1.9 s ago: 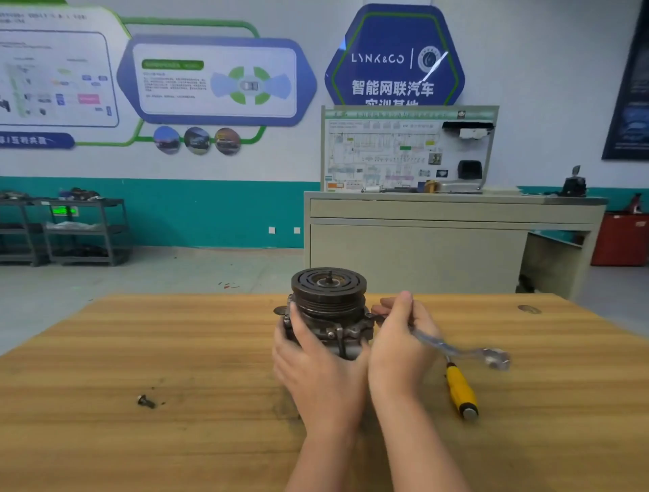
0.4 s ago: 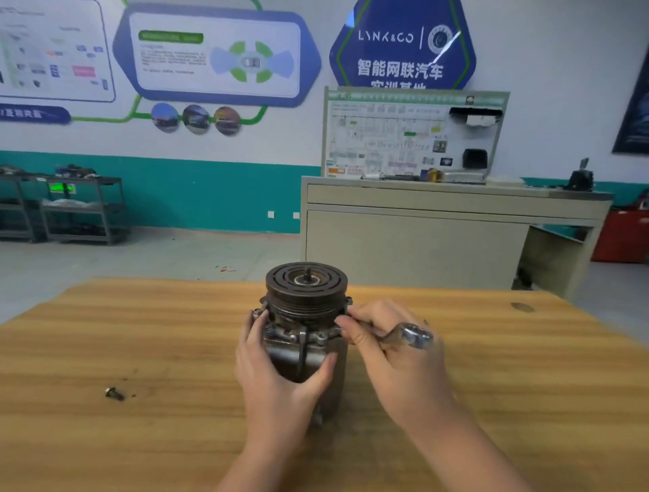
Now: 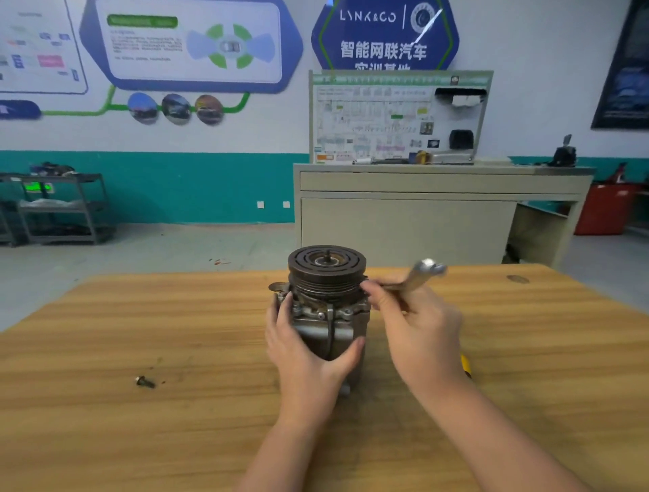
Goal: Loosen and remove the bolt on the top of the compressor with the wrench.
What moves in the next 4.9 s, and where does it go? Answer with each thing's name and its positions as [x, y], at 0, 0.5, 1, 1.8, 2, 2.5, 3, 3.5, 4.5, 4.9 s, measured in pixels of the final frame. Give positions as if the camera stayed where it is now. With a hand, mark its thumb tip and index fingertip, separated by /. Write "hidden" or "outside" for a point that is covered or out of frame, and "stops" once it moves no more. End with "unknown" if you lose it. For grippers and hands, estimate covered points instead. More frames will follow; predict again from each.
silver offset ring wrench: [402, 284] [422, 343] [437, 252] [454, 310] [397, 274] [449, 272] [453, 306] [450, 252] [417, 257] [438, 283]
left hand: [364, 339]/[289, 290] [364, 336]/[293, 293] [367, 344]/[299, 292] [365, 342]/[300, 291] [364, 341]/[298, 292] [362, 340]/[296, 291] [363, 342]/[298, 291] stops
right hand: [370, 282]/[369, 278] [375, 311]/[374, 303] [433, 239]/[421, 245] [427, 288]/[425, 286] [394, 266]/[394, 264] [420, 265]/[415, 268] [431, 287]/[411, 291] [437, 241]/[422, 247] [413, 246]/[403, 253] [399, 272]/[396, 276]

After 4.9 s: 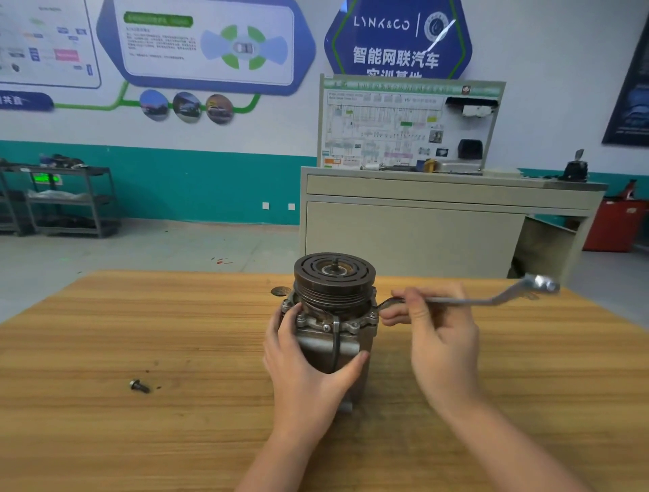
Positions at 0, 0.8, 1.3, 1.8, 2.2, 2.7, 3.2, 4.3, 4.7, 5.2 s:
silver offset ring wrench: [456, 301] [446, 277] [435, 326] [408, 283] [470, 289] [463, 345] [455, 284] [457, 294] [452, 318] [445, 289]
left hand: [369, 358]/[308, 303] [367, 355]/[300, 298] [368, 355]/[297, 296] [366, 353]/[295, 298] [367, 356]/[311, 301] [369, 357]/[314, 305] [370, 362]/[317, 306] [361, 358]/[309, 297] [361, 352]/[304, 301] [358, 350]/[301, 300]
right hand: [414, 287]/[411, 290] [441, 268]/[431, 269] [396, 305]/[388, 302] [405, 272]/[402, 276] [435, 274]/[426, 279] [427, 305]/[400, 306] [438, 272]/[428, 278] [447, 277]/[434, 283] [401, 299]/[391, 305] [423, 277]/[413, 277]

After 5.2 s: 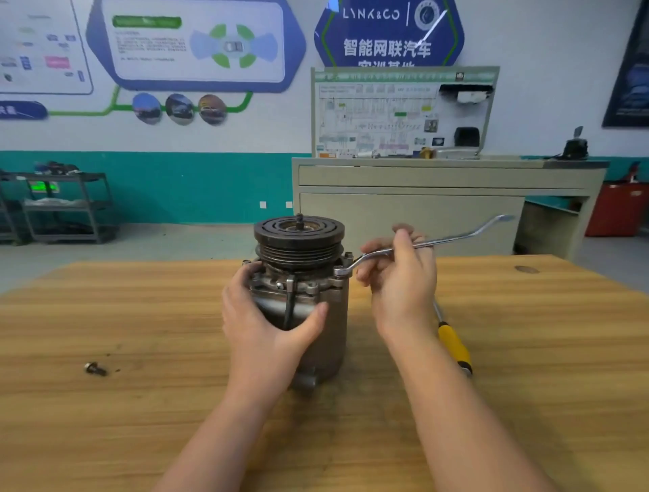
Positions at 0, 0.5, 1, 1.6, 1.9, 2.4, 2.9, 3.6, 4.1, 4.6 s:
silver offset ring wrench: [424, 243] [439, 237] [362, 264] [442, 238] [436, 246] [442, 271] [447, 239] [403, 255] [380, 290] [391, 293]
right hand: [400, 233]/[388, 232] [393, 223]/[396, 230] [324, 263]/[325, 260] [433, 220]/[415, 229] [390, 227]/[376, 239] [402, 239]/[372, 254] [426, 226]/[413, 232] [399, 244]/[392, 247] [320, 273]/[333, 268] [329, 264]/[338, 266]

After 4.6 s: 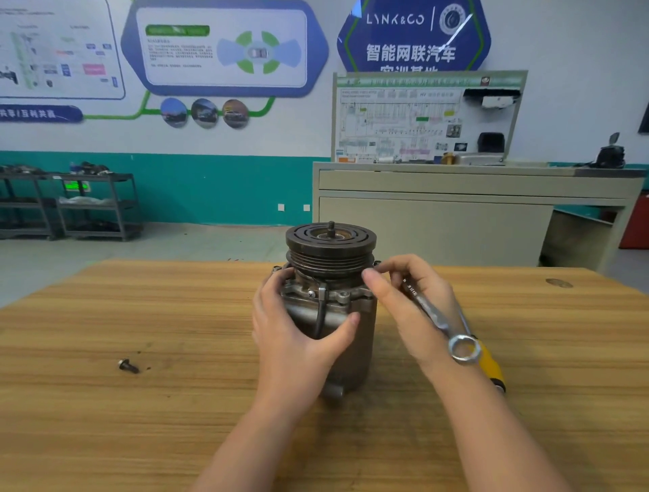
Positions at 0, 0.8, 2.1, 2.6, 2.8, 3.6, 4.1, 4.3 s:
silver offset ring wrench: [426, 306] [422, 305] [474, 320] [475, 319] [475, 311] [485, 311] [460, 302] [451, 307]
metal compressor with pulley: [330, 307] [330, 307] [328, 307] [328, 307] [328, 307] [311, 309] [305, 320] [304, 320]
dark metal bolt: [373, 274] [374, 274] [137, 317] [99, 363] [109, 367] stops
left hand: [361, 322]/[297, 266] [360, 321]/[296, 264] [120, 310]/[118, 328] [104, 350]/[94, 369] [191, 282]/[192, 271] [302, 292]/[270, 275] [316, 297]/[262, 258] [315, 300]/[257, 262]
right hand: [362, 274]/[370, 276] [363, 271]/[371, 278] [412, 253]/[403, 253] [426, 258]/[415, 254] [433, 257]/[423, 242] [468, 265]/[445, 273] [421, 241]/[387, 253] [399, 240]/[373, 258]

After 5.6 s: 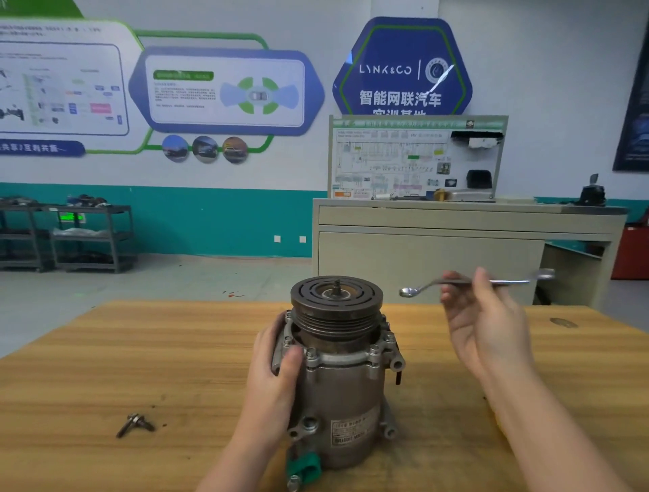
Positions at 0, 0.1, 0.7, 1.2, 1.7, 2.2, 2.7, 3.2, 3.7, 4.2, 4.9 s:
silver offset ring wrench: [477, 282] [507, 293] [451, 381] [482, 302] [459, 371] [497, 301] [435, 386] [491, 305] [508, 335] [493, 306] [470, 312]
left hand: [300, 344]/[291, 310] [314, 354]/[291, 307] [322, 362]/[292, 309] [324, 366]/[284, 302] [323, 362]/[281, 303] [323, 361]/[283, 303] [319, 360]/[283, 303] stops
right hand: [474, 270]/[464, 273] [498, 278]/[489, 283] [413, 346]/[397, 346] [476, 290]/[459, 296] [420, 343]/[402, 338] [481, 288]/[469, 294] [402, 348]/[390, 341] [482, 294]/[463, 299] [482, 309]/[462, 317] [471, 292]/[462, 296] [448, 299]/[446, 297]

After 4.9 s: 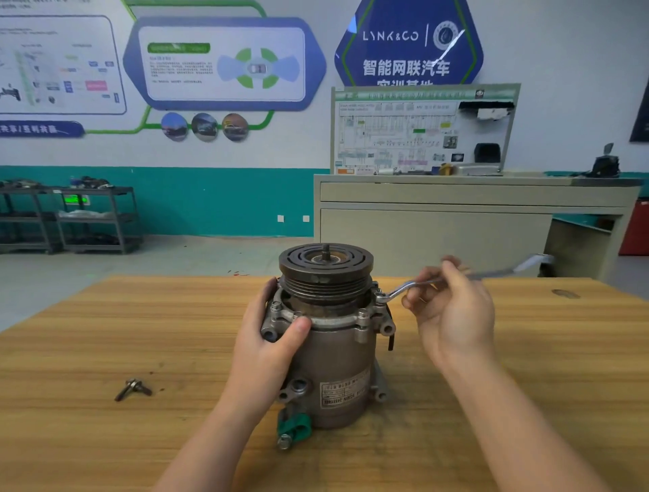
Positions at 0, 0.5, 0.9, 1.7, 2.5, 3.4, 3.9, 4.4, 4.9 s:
silver offset ring wrench: [464, 277] [497, 256] [372, 345] [486, 262] [489, 267] [432, 313] [489, 314] [481, 269] [392, 328]
right hand: [442, 264]/[440, 261] [468, 241]/[462, 249] [356, 310]/[365, 301] [454, 251]/[450, 257] [488, 257]/[476, 257] [400, 294]/[391, 284] [450, 285]/[418, 295] [477, 250]/[461, 254] [361, 304]/[370, 300]

